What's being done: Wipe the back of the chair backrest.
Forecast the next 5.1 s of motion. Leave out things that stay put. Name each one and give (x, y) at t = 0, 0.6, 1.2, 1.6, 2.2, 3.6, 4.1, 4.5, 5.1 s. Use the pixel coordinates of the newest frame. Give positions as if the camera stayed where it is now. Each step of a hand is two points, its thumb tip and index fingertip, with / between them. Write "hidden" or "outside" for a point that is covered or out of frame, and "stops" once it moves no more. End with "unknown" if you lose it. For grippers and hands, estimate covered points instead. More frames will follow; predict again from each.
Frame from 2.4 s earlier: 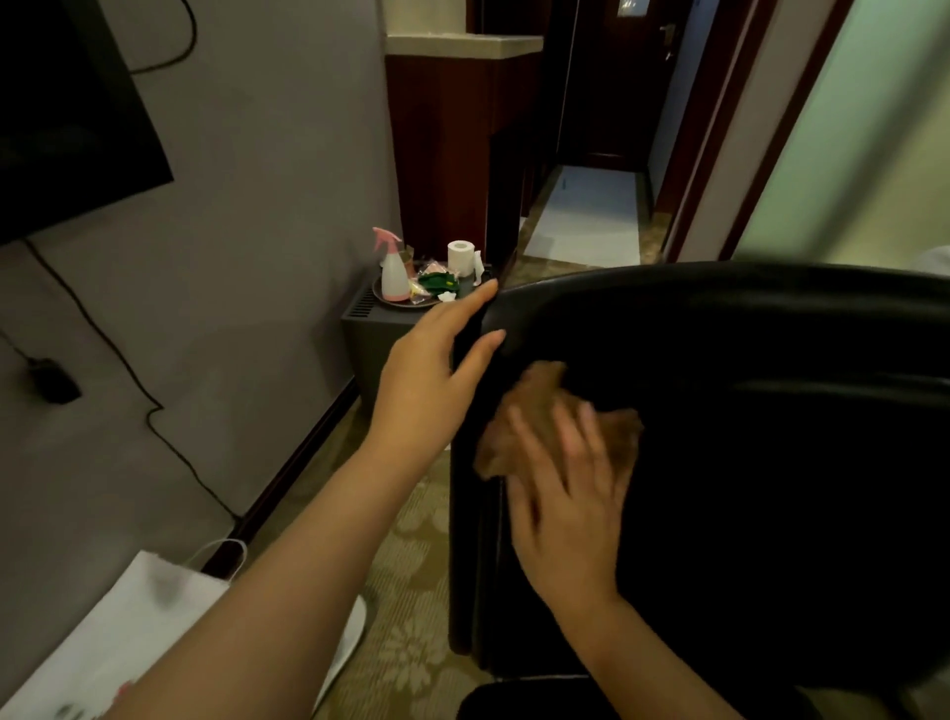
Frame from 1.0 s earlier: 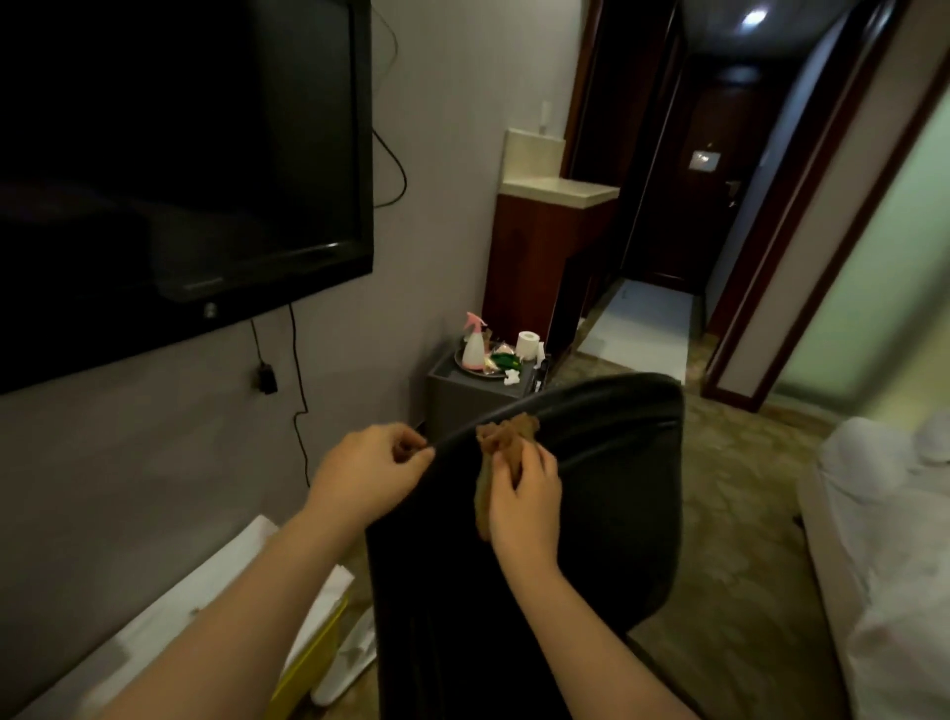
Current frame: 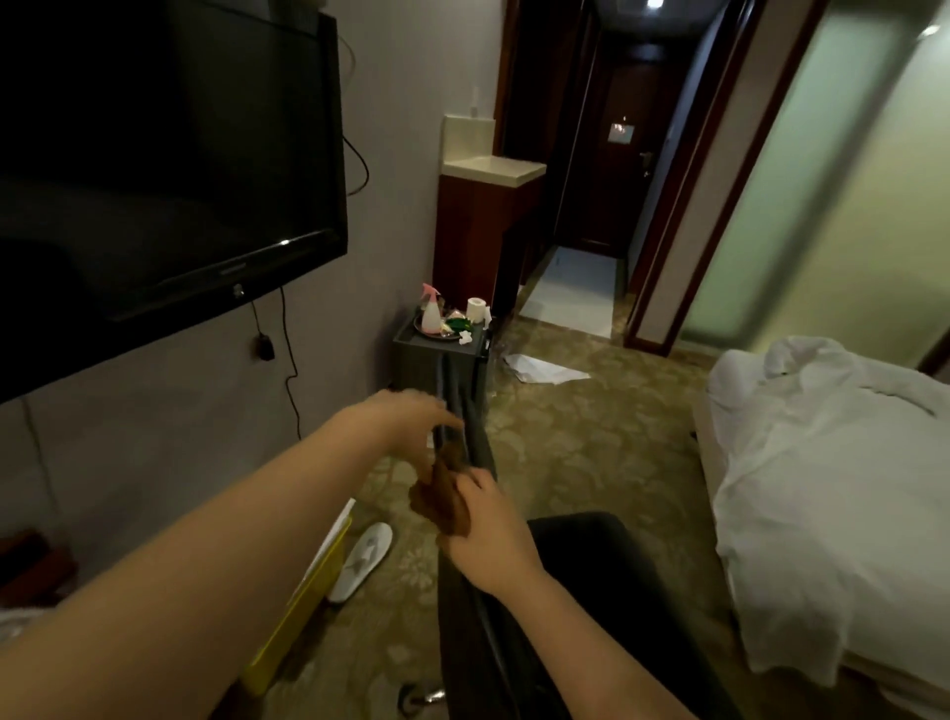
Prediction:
black office chair: (520, 624) outside outside outside outside outside outside outside outside
brown cleaning cloth: (441, 490) (770, 717) outside outside outside outside (470, 708) (455, 687) outside
left hand: (432, 471)/(467, 416) (603, 660)/(604, 611) outside/(700, 666) outside/(714, 680) outside/(731, 700) (535, 683)/(538, 630) (532, 681)/(512, 616) (521, 682)/(497, 622) (491, 705)/(439, 659)
right hand: (435, 530)/(433, 479) outside/(726, 701) outside outside/(913, 717) outside outside/(496, 706) outside/(475, 702) (472, 716)/(459, 674) outside/(461, 710)

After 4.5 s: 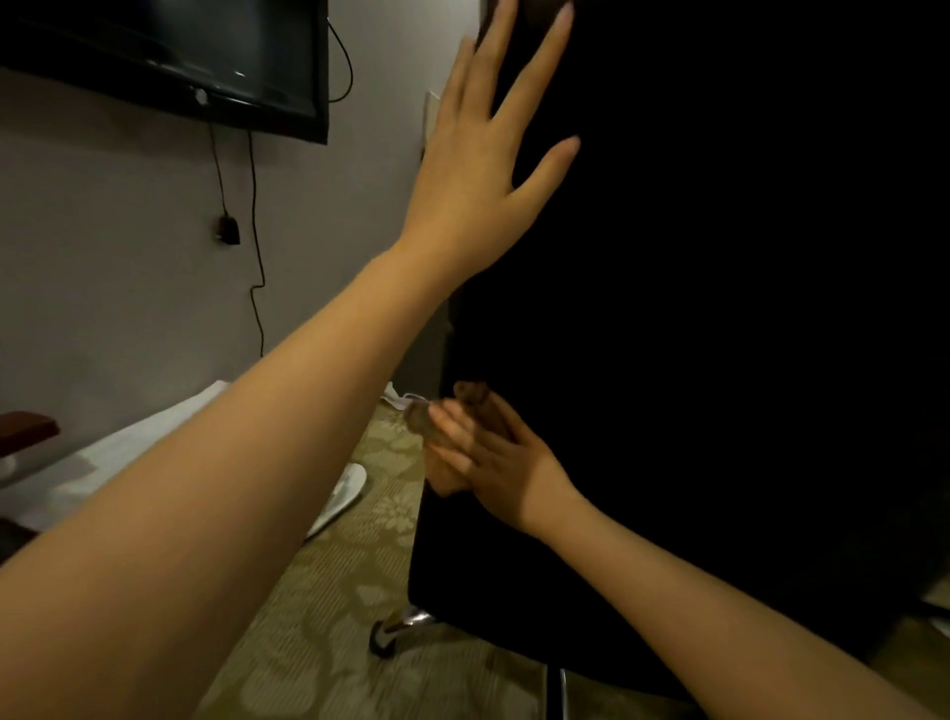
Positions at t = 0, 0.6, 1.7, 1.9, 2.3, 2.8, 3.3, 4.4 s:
black office chair: (690, 341) (683, 365) (712, 398) (730, 394) (732, 381) (732, 368) (747, 310) (818, 288)
brown cleaning cloth: (451, 435) (437, 529) (610, 586) (674, 591) (652, 557) (710, 563) (836, 500) (929, 372)
left hand: (566, 138)/(529, 37) (507, 392)/(434, 320) (688, 494)/(673, 419) (710, 472)/(675, 391) (684, 459)/(637, 375) (720, 459)/(656, 362) (821, 420)/(697, 314) (874, 369)/(811, 243)
right hand: (477, 459)/(457, 431) (465, 541)/(457, 525) (612, 616)/(595, 561) (686, 604)/(651, 566) (664, 578)/(634, 541) (719, 586)/(682, 543) (828, 519)/(801, 484) (912, 389)/(907, 334)

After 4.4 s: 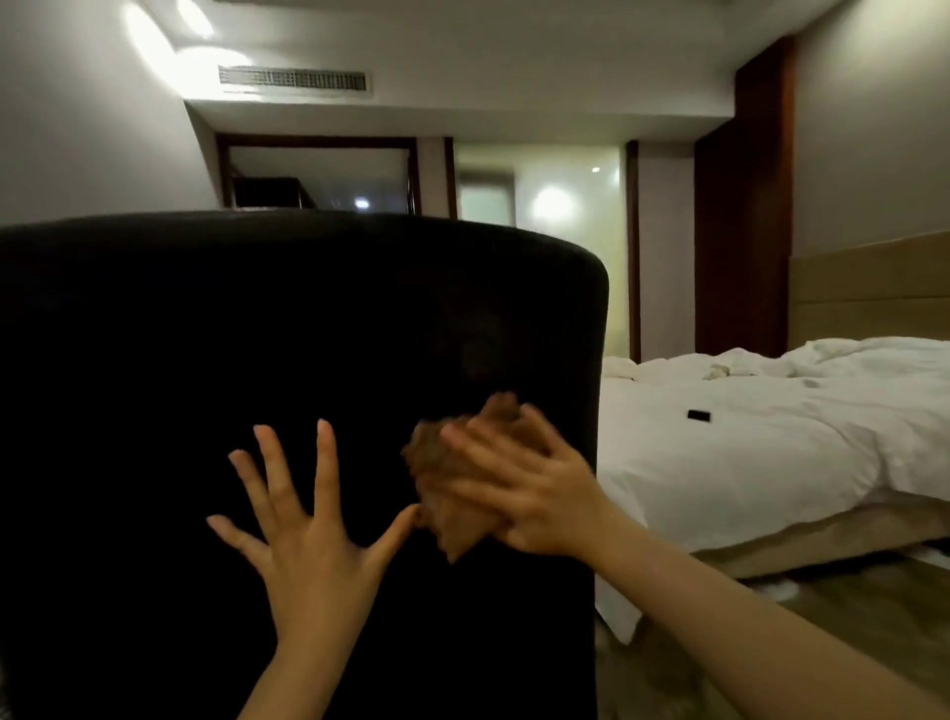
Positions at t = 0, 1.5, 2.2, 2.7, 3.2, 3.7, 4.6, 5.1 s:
black office chair: (341, 445) (340, 478) (192, 397) (47, 333) (109, 347) (162, 345) (156, 340) (202, 356)
brown cleaning cloth: (468, 475) (476, 199) (286, 179) (88, 208) outside (22, 312) (216, 299) (268, 311)
left hand: (418, 493)/(316, 413) (204, 213)/(187, 212) (64, 203)/(68, 245) (41, 195)/(26, 221) outside outside (109, 284)/(99, 294) (134, 291)/(119, 301)
right hand: (471, 489)/(437, 453) (447, 181)/(488, 226) (225, 156)/(329, 246) (59, 196)/(104, 249) outside outside/(9, 300) (202, 302)/(216, 282) (256, 309)/(273, 298)

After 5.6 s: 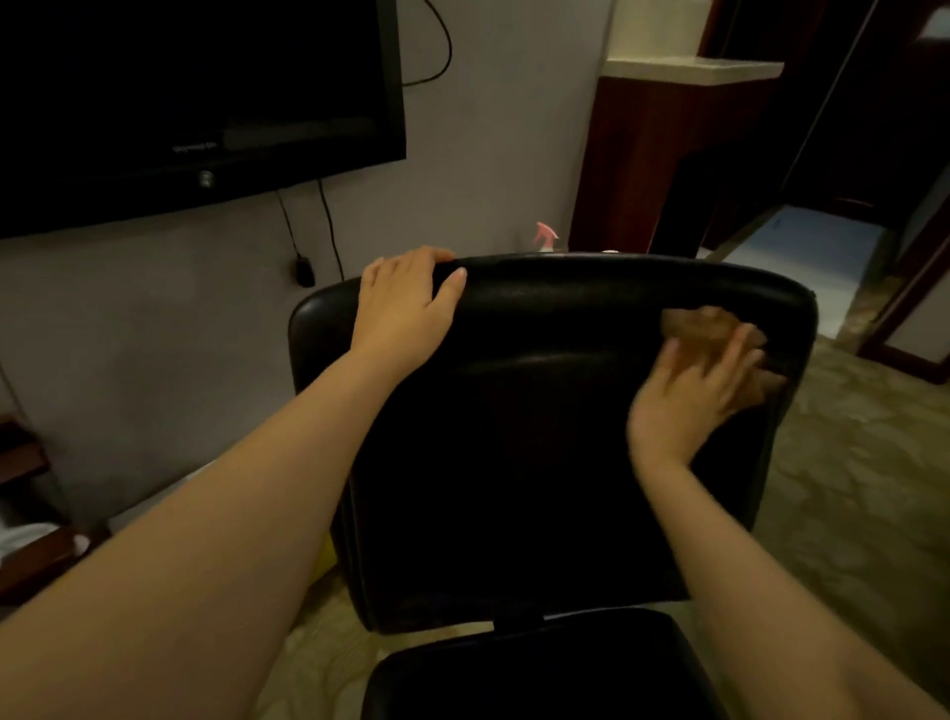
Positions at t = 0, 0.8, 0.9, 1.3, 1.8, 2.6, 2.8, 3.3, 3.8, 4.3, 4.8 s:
black office chair: (542, 475) (569, 479) (555, 471) (541, 503) (551, 540) (571, 498) (600, 498) (622, 455) (591, 440) (595, 450) (565, 543)
brown cleaning cloth: (715, 353) (513, 505) (558, 507) (462, 546) (404, 584) (705, 595) (760, 521) (690, 545) (783, 461) (786, 436) (710, 630)
left hand: (458, 262)/(453, 247) (505, 405)/(476, 338) (510, 421)/(479, 348) (507, 449)/(481, 372) (530, 469)/(503, 396) (648, 554)/(635, 487) (700, 496)/(684, 435) (698, 499)/(670, 430) (690, 502)/(672, 430) (681, 505)/(667, 433) (670, 517)/(663, 452)
right hand: (671, 345)/(724, 324) (497, 523)/(480, 479) (541, 529)/(523, 481) (438, 555)/(429, 524) (401, 617)/(385, 581) (694, 592)/(681, 569) (711, 524)/(754, 493) (641, 542)/(655, 508) (773, 460)/(795, 426) (785, 433)/(777, 420) (717, 614)/(712, 611)

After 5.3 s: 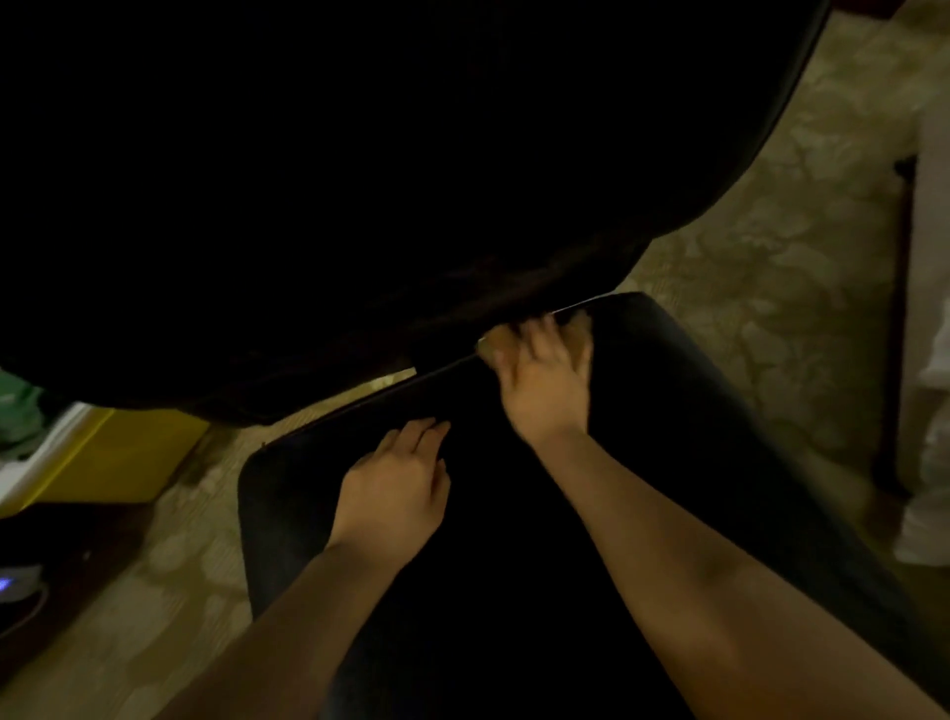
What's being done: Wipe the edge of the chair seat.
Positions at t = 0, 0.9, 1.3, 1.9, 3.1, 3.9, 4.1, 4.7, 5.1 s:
black office chair: (445, 327) (410, 297) (427, 257) (390, 264) (479, 406) (538, 454) (524, 523) (556, 619) (577, 612)
brown cleaning cloth: (534, 341) (588, 331) (514, 332) (374, 333) (377, 408) (362, 583) (283, 664) outside outside
left hand: (442, 469)/(449, 430) (346, 442)/(349, 399) (367, 415)/(360, 393) (246, 432)/(241, 383) (312, 416)/(309, 355) (392, 486)/(378, 437) (380, 552)/(367, 490) (434, 656)/(377, 577) (566, 658)/(446, 575)
right hand: (505, 350)/(513, 329) (602, 316)/(586, 308) unknown

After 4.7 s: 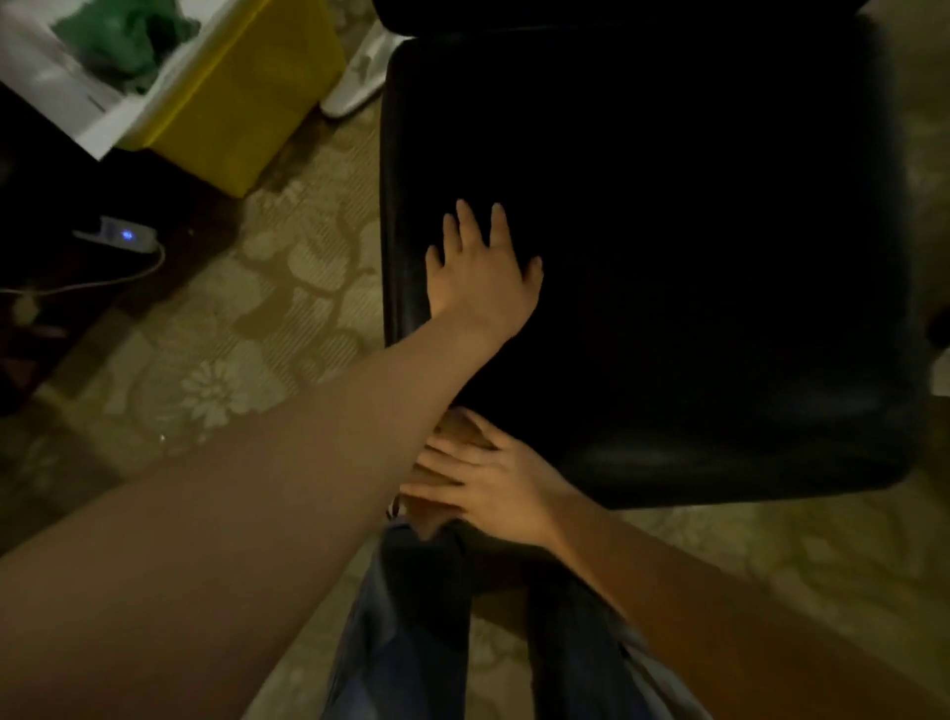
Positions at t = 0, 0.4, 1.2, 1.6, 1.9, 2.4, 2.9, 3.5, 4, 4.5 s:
black office chair: (646, 245) (660, 254) (653, 275) (686, 249) (696, 234) (698, 180) (665, 163) (683, 134) (660, 145) (652, 149)
brown cleaning cloth: (442, 468) (528, 453) (723, 447) (708, 465) (889, 430) (904, 396) (914, 244) (894, 109) (876, 97) (746, 225)
left hand: (535, 254)/(492, 195) (640, 285)/(550, 209) (669, 341)/(608, 217) (846, 339)/(774, 225) (819, 353)/(766, 236) (809, 366)/(772, 246) (796, 350)/(766, 235) (675, 240)/(658, 114) (647, 226)/(616, 110) (584, 158)/(580, 122)
right hand: (459, 509)/(410, 469) (465, 479)/(467, 431) (677, 471)/(698, 413) (677, 497)/(707, 429) (846, 415)/(888, 377) (865, 390)/(908, 354) (901, 239)/(944, 206) (875, 116)/(857, 98) (860, 91)/(856, 80) (703, 266)/(695, 215)

